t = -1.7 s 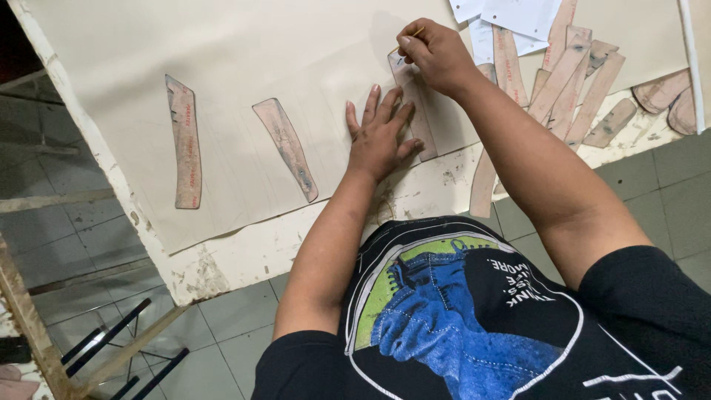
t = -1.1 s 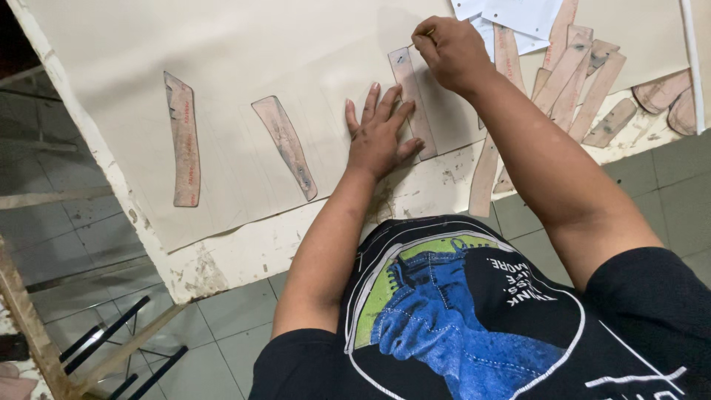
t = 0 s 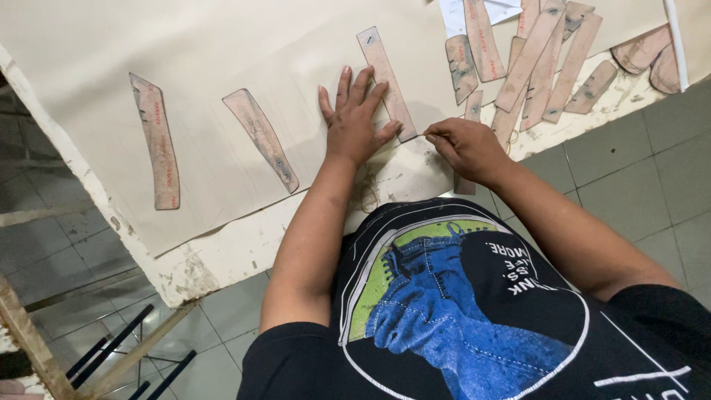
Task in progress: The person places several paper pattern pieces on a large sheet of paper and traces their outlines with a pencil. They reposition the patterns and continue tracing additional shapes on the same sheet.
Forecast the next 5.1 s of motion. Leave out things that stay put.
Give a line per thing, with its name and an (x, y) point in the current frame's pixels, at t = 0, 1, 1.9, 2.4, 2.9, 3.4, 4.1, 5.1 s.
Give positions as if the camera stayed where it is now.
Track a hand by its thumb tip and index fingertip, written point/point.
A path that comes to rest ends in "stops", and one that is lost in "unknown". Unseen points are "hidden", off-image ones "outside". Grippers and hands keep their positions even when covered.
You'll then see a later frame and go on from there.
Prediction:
long straight pattern strip: (387, 84) (387, 84) (409, 72) (407, 74) (388, 84) stops
thin yellow pencil: (422, 134) (416, 136) hidden hidden hidden hidden (428, 106) (426, 90)
left hand: (399, 127)/(386, 87) (400, 128)/(385, 87) (403, 114)/(384, 61) (387, 104)/(383, 68) (394, 123)/(379, 79) stops
right hand: (430, 139)/(430, 135) (422, 146)/(421, 139) (434, 124)/(430, 92) (424, 130)/(422, 98) (408, 138)/(406, 103) (411, 138)/(407, 104) (430, 127)/(421, 100) (418, 138)/(409, 109)

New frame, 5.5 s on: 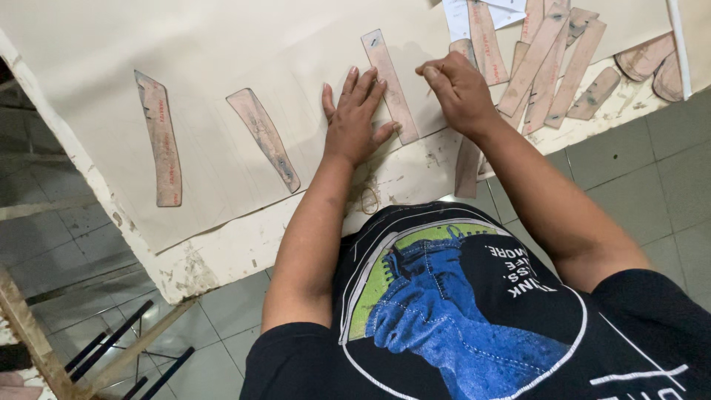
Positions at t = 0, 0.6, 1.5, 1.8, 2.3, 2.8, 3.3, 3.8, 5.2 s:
long straight pattern strip: (390, 87) (389, 87) (390, 87) (390, 87) (390, 86) (410, 75) (409, 77) stops
thin yellow pencil: (428, 87) (400, 59) (423, 136) (420, 114) (443, 129) hidden hidden hidden hidden
left hand: (397, 128)/(383, 82) (397, 129)/(384, 84) (397, 129)/(384, 82) (396, 129)/(382, 83) (398, 129)/(384, 81) (413, 121)/(392, 58) (387, 111)/(397, 69) (416, 127)/(401, 75) (415, 128)/(403, 77)
right hand: (428, 76)/(421, 71) (407, 60)/(404, 55) (433, 140)/(432, 137) (420, 112)/(421, 109) (443, 129)/(444, 129) (432, 127)/(430, 92) (426, 132)/(426, 98) (428, 132)/(426, 97) (435, 127)/(429, 102)

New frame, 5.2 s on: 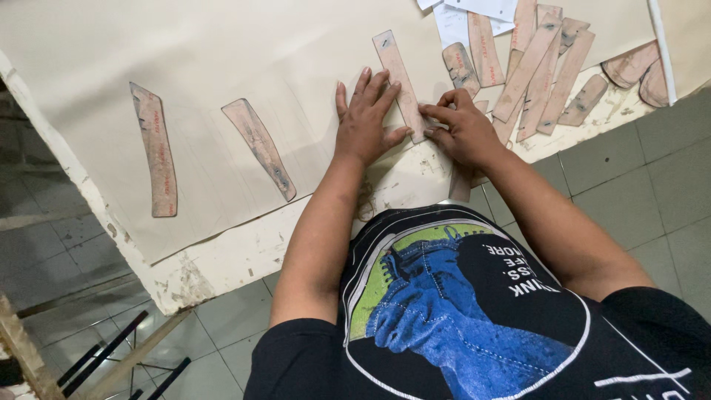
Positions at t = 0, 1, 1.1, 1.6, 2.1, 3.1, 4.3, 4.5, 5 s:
thin yellow pencil: hidden (384, 25) (386, 24) (393, 25) (418, 81) (433, 138) (428, 117) (406, 59) hidden
left hand: (409, 135)/(397, 86) (408, 135)/(398, 89) (409, 135)/(398, 89) (407, 136)/(396, 89) (407, 134)/(396, 87) (408, 137)/(396, 88) (406, 136)/(394, 88) (407, 135)/(395, 86) (406, 130)/(411, 93)
right hand: (429, 134)/(423, 110) (380, 9)/(380, 15) (383, 9)/(384, 14) (389, 12)/(394, 12) (418, 81)/(420, 83) (442, 144)/(443, 139) (431, 118)/(433, 114) (403, 55)/(408, 54) (432, 69)/(436, 75)

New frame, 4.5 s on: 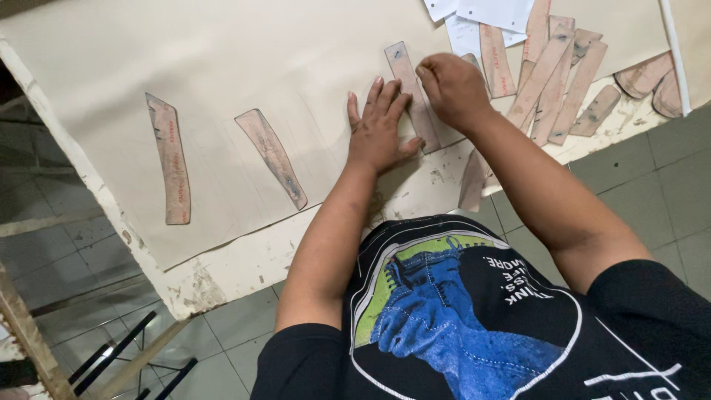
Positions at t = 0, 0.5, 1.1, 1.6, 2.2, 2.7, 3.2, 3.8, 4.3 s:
long straight pattern strip: (412, 97) (412, 96) (372, 142) (321, 128) (327, 135) stops
short smudged pattern piece: (471, 64) (471, 64) (471, 64) (485, 71) (494, 66) (432, 105) (437, 112) (439, 110) (437, 104)
thin yellow pencil: (420, 70) hidden hidden hidden hidden hidden hidden (471, 97) (470, 111)
white paper sheets: (480, 19) (480, 19) (480, 19) (480, 19) (480, 19) (480, 19) outside (568, 25) (568, 25)
left hand: (419, 145)/(407, 96) (418, 140)/(424, 103) (400, 172)/(392, 147) (367, 160)/(354, 142) (436, 144)/(423, 115) (438, 143)/(427, 109) (440, 142)/(428, 108) (417, 143)/(406, 108) (432, 141)/(435, 115)
right hand: (417, 67)/(422, 65) (446, 80)/(449, 86) (479, 153)/(478, 114) (490, 104)/(506, 69) (503, 91)/(514, 65) (435, 104)/(428, 84) (499, 16)/outside (466, 108)/(464, 99) (457, 128)/(463, 103)

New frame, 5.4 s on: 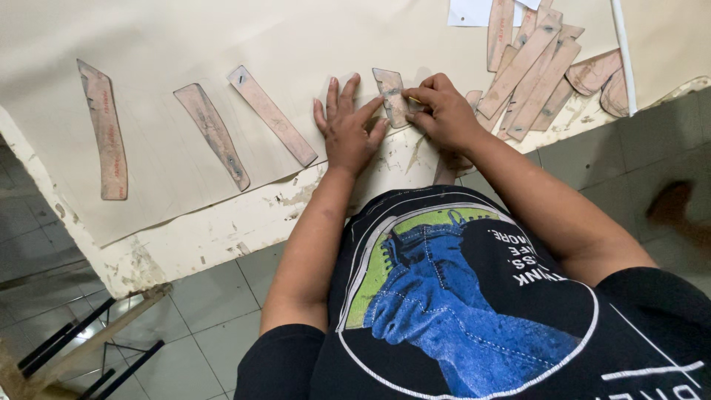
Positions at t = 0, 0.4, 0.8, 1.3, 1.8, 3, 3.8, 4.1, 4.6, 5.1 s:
thin yellow pencil: (414, 100) (416, 99) (415, 99) (415, 101) (415, 100) (414, 98) (415, 98) (413, 94) (391, 95) (390, 112)
left hand: (387, 123)/(385, 103) (388, 123)/(385, 104) (388, 124)/(384, 103) (387, 123)/(383, 103) (389, 124)/(385, 104) (391, 123)/(384, 102) (390, 123)/(386, 103) (390, 122)/(390, 114) (414, 140)/(395, 110) (415, 138)/(406, 116)
right hand: (410, 117)/(406, 93) (412, 113)/(406, 90) (412, 114)/(406, 89) (411, 115)/(403, 92) (413, 115)/(406, 91) (411, 114)/(404, 90) (411, 113)/(405, 89) (411, 115)/(405, 90) (391, 95)/(392, 90) (387, 119)/(391, 115)

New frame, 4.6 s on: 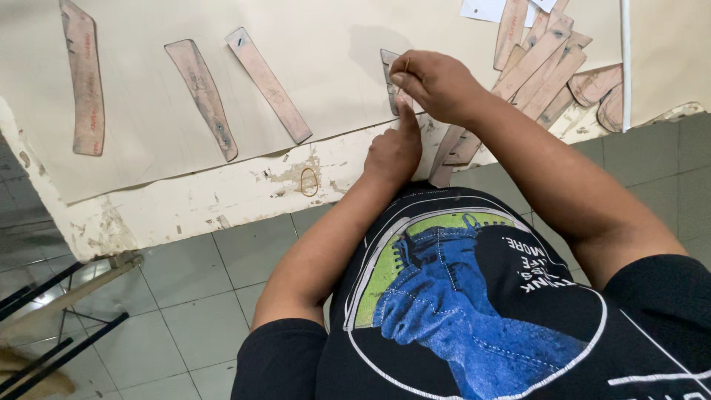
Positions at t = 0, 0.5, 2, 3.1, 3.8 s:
thin yellow pencil: (397, 80) (393, 98) (391, 69) (385, 58) (386, 59)
left hand: (413, 132)/(398, 98) (415, 129)/(408, 106) (412, 128)/(406, 108) (405, 115)/(407, 107) (403, 111)/(407, 106)
right hand: (397, 80)/(397, 76) (389, 105)/(393, 102) (387, 79)/(393, 78) (384, 60)/(387, 58) (384, 52)/(387, 50)

